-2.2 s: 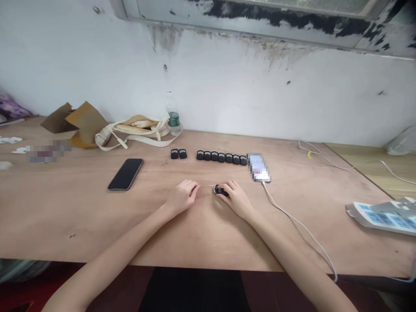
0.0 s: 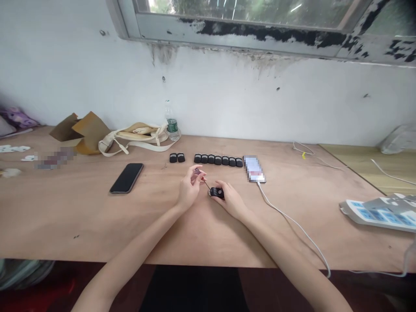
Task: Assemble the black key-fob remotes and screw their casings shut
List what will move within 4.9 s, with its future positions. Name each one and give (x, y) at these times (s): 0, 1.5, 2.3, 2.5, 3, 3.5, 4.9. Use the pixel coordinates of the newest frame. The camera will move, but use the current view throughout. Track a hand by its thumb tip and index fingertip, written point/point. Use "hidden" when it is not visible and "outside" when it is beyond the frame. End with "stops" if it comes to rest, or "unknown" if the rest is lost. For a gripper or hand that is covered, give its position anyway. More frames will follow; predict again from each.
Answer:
small screwdriver with red-purple handle: (201, 177) (205, 178) (214, 175) (212, 177) stops
left hand: (203, 173)/(202, 167) (209, 177)/(206, 174) (216, 174)/(218, 169) (216, 175)/(216, 173) (216, 178)/(213, 176) (216, 177)/(215, 176) (217, 177)/(221, 174)

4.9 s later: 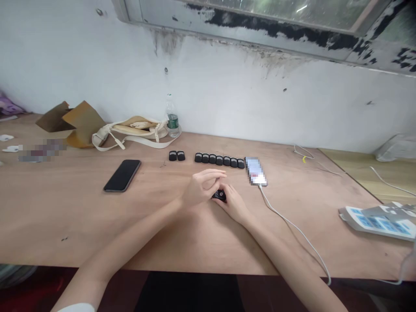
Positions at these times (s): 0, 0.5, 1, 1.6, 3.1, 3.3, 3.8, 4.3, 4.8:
small screwdriver with red-purple handle: (216, 181) (216, 179) (218, 179) (217, 182) (217, 247) (209, 249) (204, 238) (206, 172) (208, 180)
left hand: (221, 180)/(226, 177) (221, 178)/(224, 176) (220, 179)/(227, 174) (224, 183)/(223, 180) (228, 217)/(239, 209) (222, 280)/(240, 259) (209, 261)/(214, 259) (209, 170)/(206, 162) (211, 174)/(211, 170)

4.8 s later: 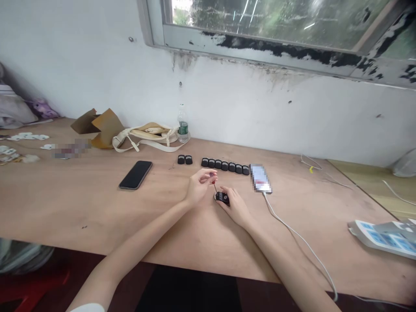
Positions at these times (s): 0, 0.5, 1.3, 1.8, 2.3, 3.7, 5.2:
small screwdriver with red-purple handle: (214, 182) (214, 182) (223, 181) (221, 182) (223, 185) (224, 182) (226, 183)
left hand: (216, 177)/(216, 173) (216, 176)/(217, 173) (228, 181)/(228, 178) (227, 182)/(228, 179) (230, 186)/(232, 183) (226, 181)/(234, 177) (230, 184)/(232, 181)

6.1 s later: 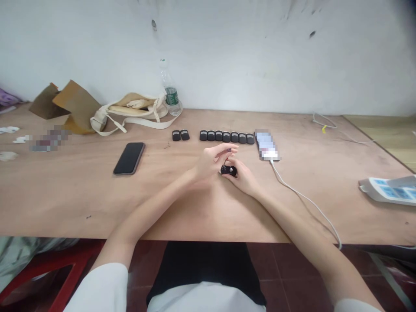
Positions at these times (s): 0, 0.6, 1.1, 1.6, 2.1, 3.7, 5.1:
left hand: (230, 153)/(238, 148) (233, 155)/(233, 149) (231, 154)/(233, 153) (228, 151)/(233, 143) (232, 154)/(228, 146) (230, 173)/(227, 171) (226, 152)/(229, 145)
right hand: (224, 174)/(223, 161) (224, 174)/(223, 163) (223, 174)/(223, 164) (223, 174)/(223, 162) (223, 174)/(222, 162) (226, 152)/(231, 155) (221, 174)/(219, 169)

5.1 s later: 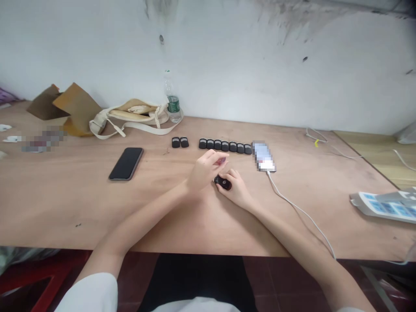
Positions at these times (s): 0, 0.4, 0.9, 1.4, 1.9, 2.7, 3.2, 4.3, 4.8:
black key-fob remote: (223, 182) (224, 183) (222, 182) (223, 183) (222, 182) (222, 182) (223, 182) (227, 175) (222, 169)
small screwdriver with red-purple handle: (221, 162) (222, 164) (221, 163) (222, 165) (220, 164) (220, 165) (221, 164) (193, 142) (185, 159)
left hand: (225, 162)/(229, 156) (226, 164)/(227, 160) (226, 164)/(227, 157) (229, 166)/(224, 163) (225, 165)/(222, 164) (225, 166)/(222, 164) (226, 165)/(222, 164) (195, 137)/(185, 133) (178, 156)/(176, 156)
right hand: (219, 184)/(217, 179) (218, 185)/(218, 179) (217, 184)/(217, 178) (218, 184)/(217, 178) (217, 184)/(217, 177) (217, 185)/(216, 177) (218, 183)/(214, 175) (228, 174)/(221, 172) (219, 171)/(222, 165)

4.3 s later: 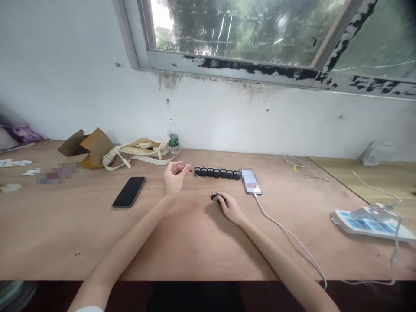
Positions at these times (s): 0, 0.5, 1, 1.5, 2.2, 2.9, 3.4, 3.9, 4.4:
black key-fob remote: (218, 198) (215, 193) (215, 185) (220, 189) (217, 190) stops
small screwdriver with red-purple handle: (189, 171) (182, 185) (180, 183) (181, 185) (179, 181) stops
left hand: (190, 167)/(183, 164) (176, 182)/(175, 183) (175, 181)/(172, 182) (176, 180)/(175, 187) (176, 179)/(176, 183) stops
right hand: (219, 197)/(214, 196) (212, 195)/(214, 189) (218, 185)/(218, 186) (219, 183)/(220, 188) (215, 187)/(217, 189) stops

